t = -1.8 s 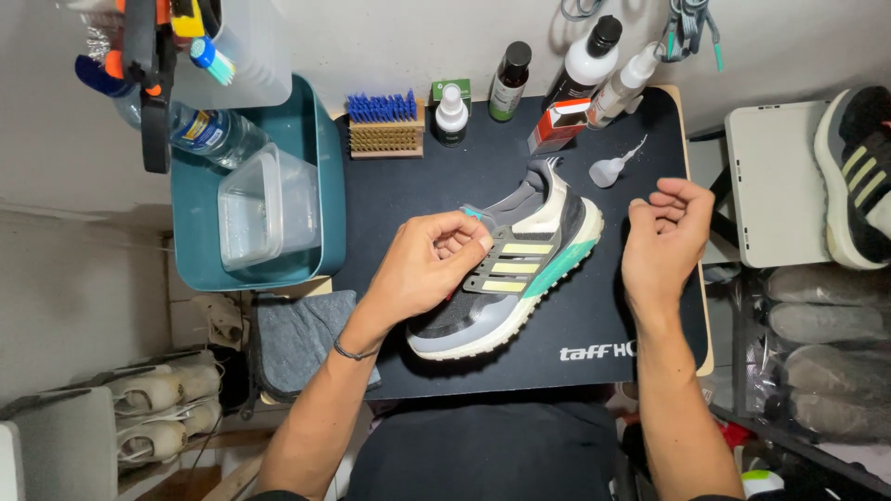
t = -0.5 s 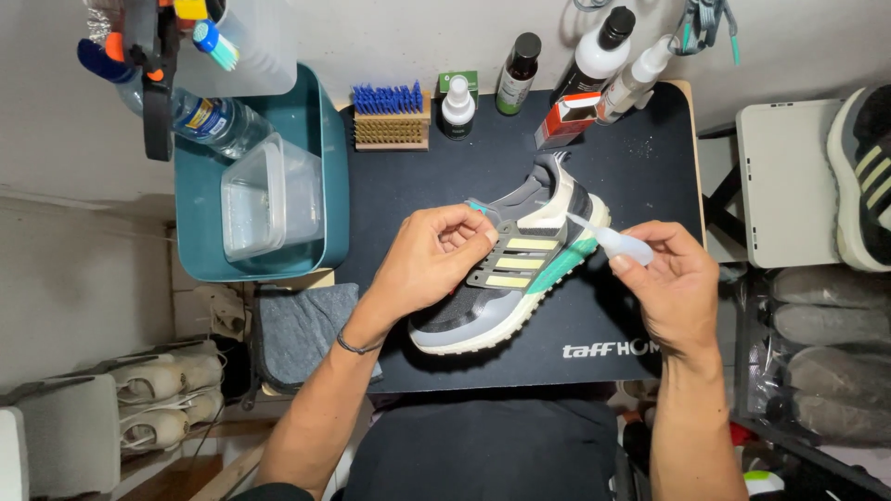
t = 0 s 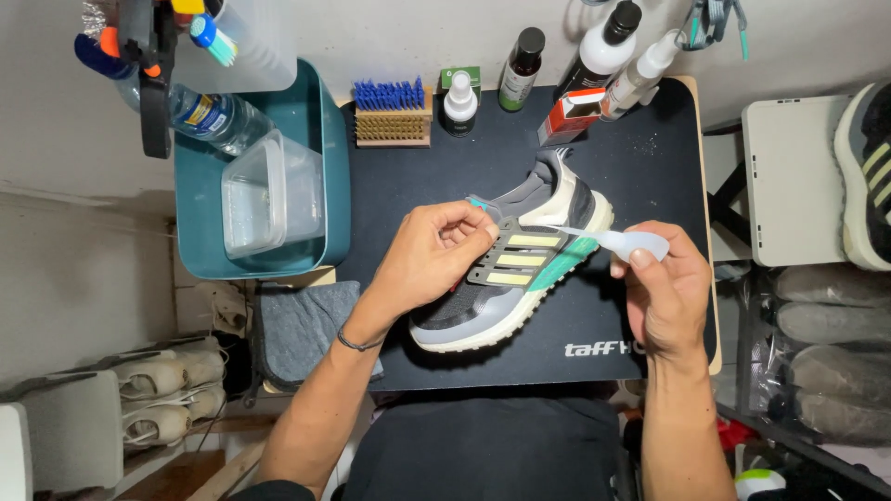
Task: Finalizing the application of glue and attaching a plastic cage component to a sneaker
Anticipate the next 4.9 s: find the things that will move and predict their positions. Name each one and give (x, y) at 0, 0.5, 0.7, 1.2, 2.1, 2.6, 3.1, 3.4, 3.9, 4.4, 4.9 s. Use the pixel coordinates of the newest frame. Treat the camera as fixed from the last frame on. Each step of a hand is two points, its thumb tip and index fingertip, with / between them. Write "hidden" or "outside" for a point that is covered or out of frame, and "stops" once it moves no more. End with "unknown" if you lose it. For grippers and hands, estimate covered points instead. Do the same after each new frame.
small translucent glue bottle with thin nozzle: (638, 246) (652, 270) (646, 279) (637, 285) stops
right hand: (633, 249)/(633, 230) (644, 271)/(647, 257) (639, 280)/(644, 269) (629, 287)/(639, 275) (622, 288)/(633, 276) (624, 288)/(636, 279) stops

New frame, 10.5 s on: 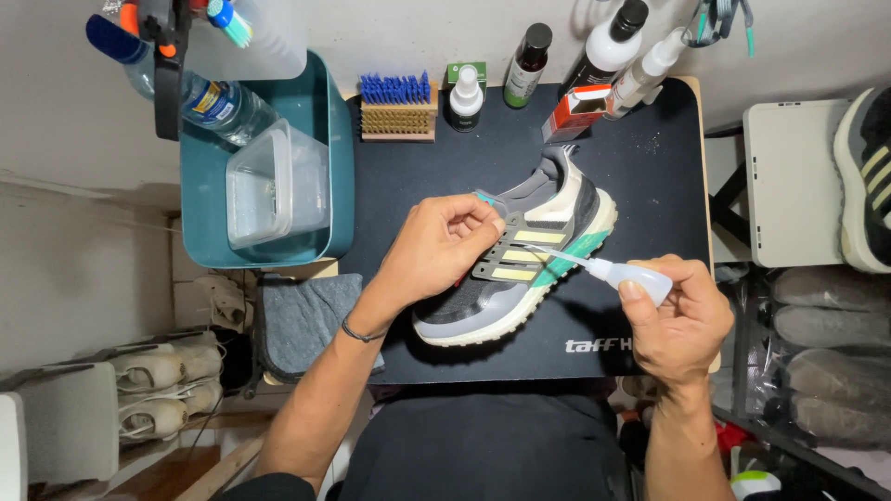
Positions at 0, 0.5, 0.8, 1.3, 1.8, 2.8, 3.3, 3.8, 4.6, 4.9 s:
small translucent glue bottle with thin nozzle: (636, 281) (639, 282) (638, 282) (638, 282) (634, 281) (639, 282) (636, 282) (636, 280) (657, 272) (648, 259)
right hand: (629, 282)/(641, 278) (630, 281)/(642, 278) (630, 283)/(642, 276) (628, 283)/(640, 276) (626, 282)/(638, 278) (630, 284)/(642, 278) (629, 283)/(641, 279) (627, 282)/(638, 278) (652, 275)/(655, 269) (651, 268)/(648, 249)

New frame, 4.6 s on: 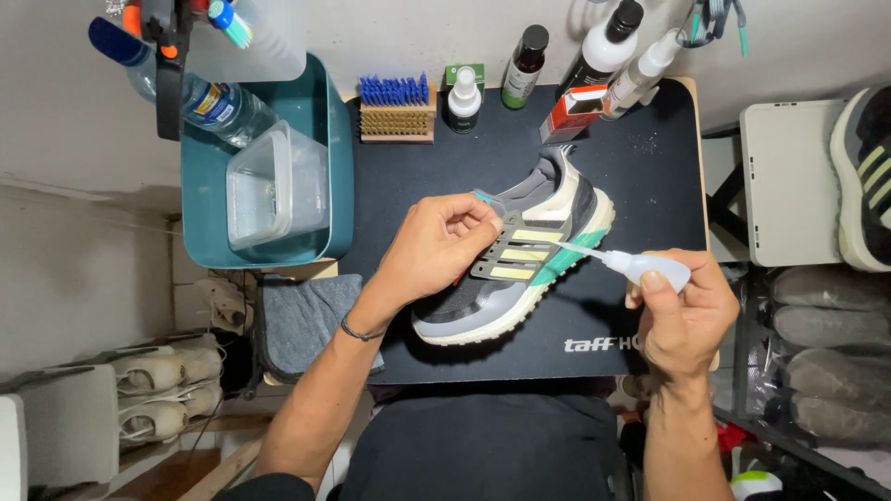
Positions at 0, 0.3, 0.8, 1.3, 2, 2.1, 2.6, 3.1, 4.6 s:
small translucent glue bottle with thin nozzle: (654, 270) (647, 256) (647, 224) (631, 165) (630, 145) stops
right hand: (649, 272)/(653, 267) (648, 266)/(645, 247) (628, 234)/(646, 213) (619, 177)/(639, 172) (623, 174)/(647, 144) (637, 184)/(657, 150) (655, 201)/(656, 183) (655, 191)/(655, 184) (559, 205)/(550, 194)

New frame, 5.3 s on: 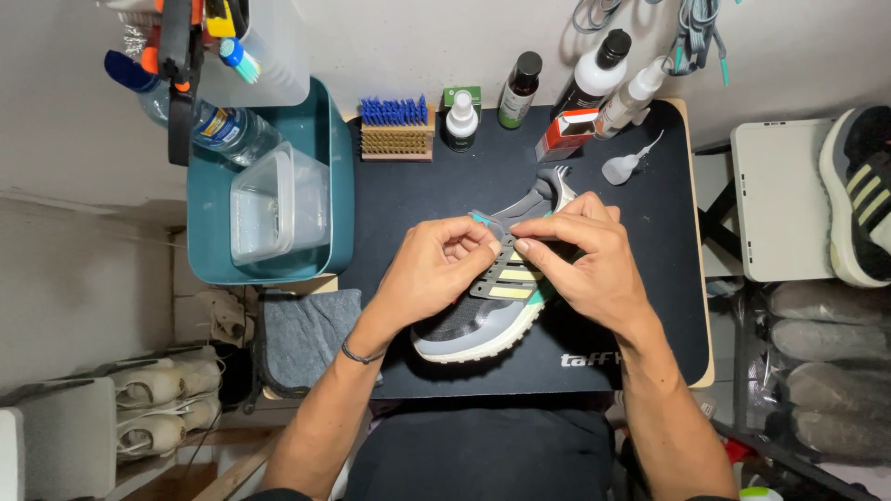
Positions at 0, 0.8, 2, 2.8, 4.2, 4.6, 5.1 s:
gray sneaker with teal accents: (515, 277) (516, 278) (514, 277) (514, 277) (521, 284) (530, 280) (538, 285)
left hand: (487, 253)/(497, 255) (490, 283)/(482, 239) (488, 282)/(476, 238) (481, 281)/(472, 243) (517, 287)/(501, 281) (545, 289)/(515, 296) (540, 262)/(518, 234)
right hand: (523, 241)/(518, 233) (525, 242)/(519, 231) (523, 243)/(519, 233) (523, 243)/(518, 221) (582, 207)/(577, 182) (563, 295)/(569, 237) (546, 329)/(567, 244)

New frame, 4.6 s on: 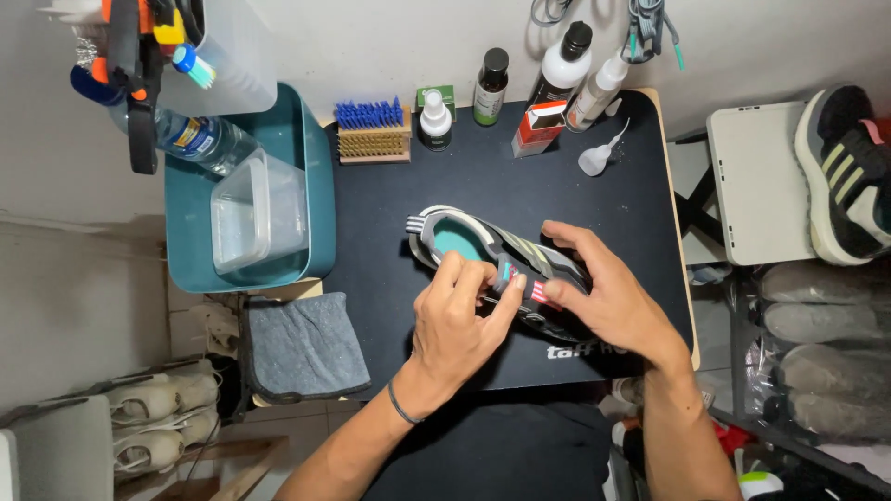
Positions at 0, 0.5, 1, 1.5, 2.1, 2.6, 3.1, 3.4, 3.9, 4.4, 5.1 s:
left hand: (520, 281)/(491, 289) (512, 254)/(490, 228) (492, 270)/(469, 223) (487, 266)/(451, 227) (479, 263)/(453, 245) (491, 257)/(457, 256) (480, 253)/(449, 264) (477, 251)/(444, 264) (478, 252)/(446, 263) (485, 249)/(470, 243) (478, 239)/(471, 239)
right hand: (541, 286)/(545, 230) (526, 321)/(543, 236) (517, 301)/(533, 230) (514, 280)/(514, 238) (517, 259)/(505, 239) (531, 251)/(515, 233) (529, 249)/(521, 213) (509, 283)/(507, 241) (501, 285)/(506, 255) (497, 284)/(502, 251) (571, 241)/(568, 224)

